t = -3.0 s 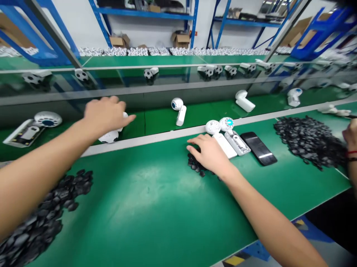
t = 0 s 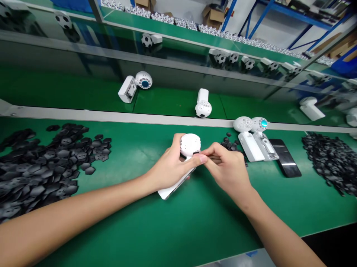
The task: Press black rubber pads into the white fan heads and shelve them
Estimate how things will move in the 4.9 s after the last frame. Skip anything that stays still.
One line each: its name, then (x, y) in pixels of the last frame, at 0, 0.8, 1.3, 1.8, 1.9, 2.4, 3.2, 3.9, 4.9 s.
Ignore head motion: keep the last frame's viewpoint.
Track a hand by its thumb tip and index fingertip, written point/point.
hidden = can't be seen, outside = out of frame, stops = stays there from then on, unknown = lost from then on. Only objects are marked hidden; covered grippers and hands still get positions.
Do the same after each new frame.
white handheld fan: (182, 164) (175, 159) (171, 158) (173, 157) (176, 154) (182, 151) (180, 156) (178, 155) (172, 143)
black rubber pad: (196, 154) hidden hidden (187, 144) (195, 150) hidden hidden hidden hidden
black rubber pad: hidden hidden hidden (210, 145) (210, 149) (204, 159) hidden hidden hidden
left hand: (206, 159)/(193, 144) (203, 148)/(193, 141) (197, 146)/(190, 140) (188, 130)/(190, 135) (197, 140)/(194, 131) (204, 175)/(200, 133) (203, 171)/(199, 144) (194, 172)/(204, 148) (188, 165)/(187, 141)
right hand: (198, 156)/(202, 160) (222, 140)/(216, 142) (214, 154)/(212, 152) (212, 148)/(209, 146) (212, 152)/(209, 151) (199, 165)/(206, 168) (229, 137)/(221, 143) (213, 156)/(213, 156) (209, 149)/(208, 151)

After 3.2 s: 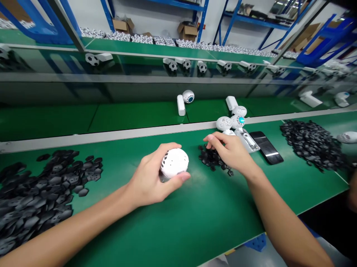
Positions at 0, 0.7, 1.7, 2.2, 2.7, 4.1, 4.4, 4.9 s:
white handheld fan: (174, 163) (173, 163) (165, 152) (168, 154) (169, 155) (163, 143) stops
left hand: (187, 173)/(181, 150) (182, 176)/(184, 152) (177, 170)/(173, 148) (179, 175)/(177, 147) (189, 180)/(179, 152) (179, 173)/(180, 155) (186, 186)/(183, 157) (187, 184)/(183, 164)
right hand: (208, 138)/(204, 145) (201, 158)/(201, 158) (196, 152)/(196, 154) (182, 172)/(184, 172) (179, 173)/(186, 177) (184, 171)/(186, 171) (177, 176)/(184, 175) (175, 179)/(184, 182)

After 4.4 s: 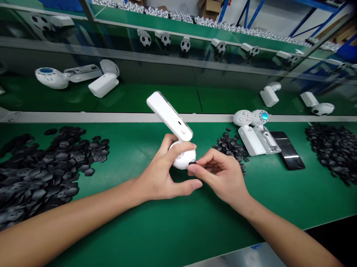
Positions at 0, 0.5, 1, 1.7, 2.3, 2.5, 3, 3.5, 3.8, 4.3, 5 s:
white handheld fan: (175, 131) (178, 130) (183, 134) (185, 130) (179, 137) (181, 140) (185, 145) (190, 150) (199, 139) (223, 67) (283, 71)
white handheld fan: (104, 79) (104, 79) (104, 79) (104, 79) (104, 79) (104, 79) (104, 79) (104, 79) (104, 79) (104, 79) (170, 153)
left hand: (197, 182)/(198, 149) (199, 179)/(199, 157) (188, 159)/(188, 153) (184, 156)/(184, 130) (189, 165)/(191, 151) (194, 170)/(194, 156) (199, 171)/(195, 150) (197, 170)/(193, 165) (174, 133)/(186, 142) (183, 145)/(182, 132) (165, 135)/(188, 146)
right hand: (189, 170)/(196, 170) (186, 173)/(195, 176) (220, 137)/(220, 144) (219, 142)/(219, 149) (191, 159)/(196, 161) (188, 162)/(197, 163) (186, 165)/(197, 169) (198, 181)/(200, 143) (218, 116)/(228, 109) (205, 88)/(211, 83) (176, 192)/(188, 149)

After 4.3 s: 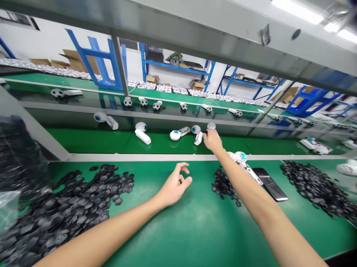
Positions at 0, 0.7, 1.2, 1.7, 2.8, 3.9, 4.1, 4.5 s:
white handheld fan: (211, 128) (230, 142) stops
white handheld fan: (197, 135) (182, 180) (176, 181) (175, 190) (170, 198) stops
left hand: (191, 178)/(189, 168) (185, 168)/(195, 176) (177, 165)/(188, 176) (178, 173)/(185, 192) (184, 181)/(181, 181) (184, 182)/(180, 181) (183, 181)/(180, 182) (179, 176)/(181, 180)
right hand: (201, 137)/(205, 134) (189, 215)/(196, 178) (217, 176)/(217, 177) (214, 158)/(213, 168) (203, 185)/(198, 184) (207, 182)/(202, 181) (208, 183)/(204, 183) (202, 190)/(200, 189)

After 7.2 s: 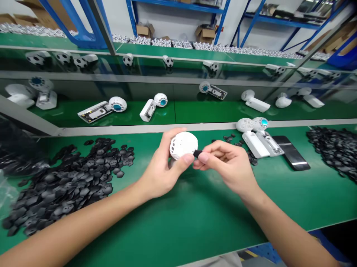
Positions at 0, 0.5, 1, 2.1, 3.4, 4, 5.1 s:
white handheld fan: (183, 147) (189, 153) (180, 145) (183, 174) (183, 149) stops
left hand: (191, 156)/(184, 132) (208, 170)/(195, 136) (195, 151)/(187, 132) (197, 147)/(194, 148) (194, 168)/(190, 141) (194, 169)/(191, 142) (197, 170)/(191, 148)
right hand: (198, 158)/(201, 159) (195, 164)/(203, 168) (203, 155)/(196, 154) (196, 164)/(192, 137) (200, 162)/(202, 162) (201, 168)/(204, 172) (206, 156)/(203, 161)

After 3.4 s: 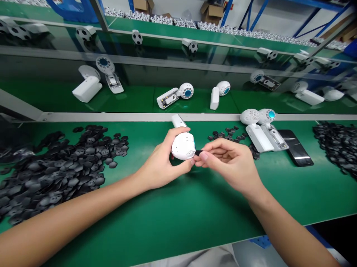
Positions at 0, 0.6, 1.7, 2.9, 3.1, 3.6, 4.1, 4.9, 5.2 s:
white handheld fan: (182, 140) (183, 141) (181, 142) (175, 127) (174, 128) (179, 128) (183, 128) (176, 134) (175, 126)
black rubber pad: hidden hidden hidden hidden hidden (191, 156) (190, 159) (182, 155) (179, 154)
left hand: (193, 161)/(190, 131) (193, 162)/(191, 132) (196, 164)/(191, 139) (187, 158)/(186, 138) (187, 157)/(186, 138) (186, 160)/(191, 142) (199, 169)/(193, 148) (181, 147)/(181, 141) (187, 156)/(173, 121)
right hand: (200, 156)/(202, 155) (200, 161)/(204, 166) (207, 149)/(203, 153) (200, 152)/(195, 153) (199, 152)/(194, 152) (193, 159)/(194, 162) (187, 161)/(192, 167) (214, 157)/(210, 155) (212, 160)/(213, 160)

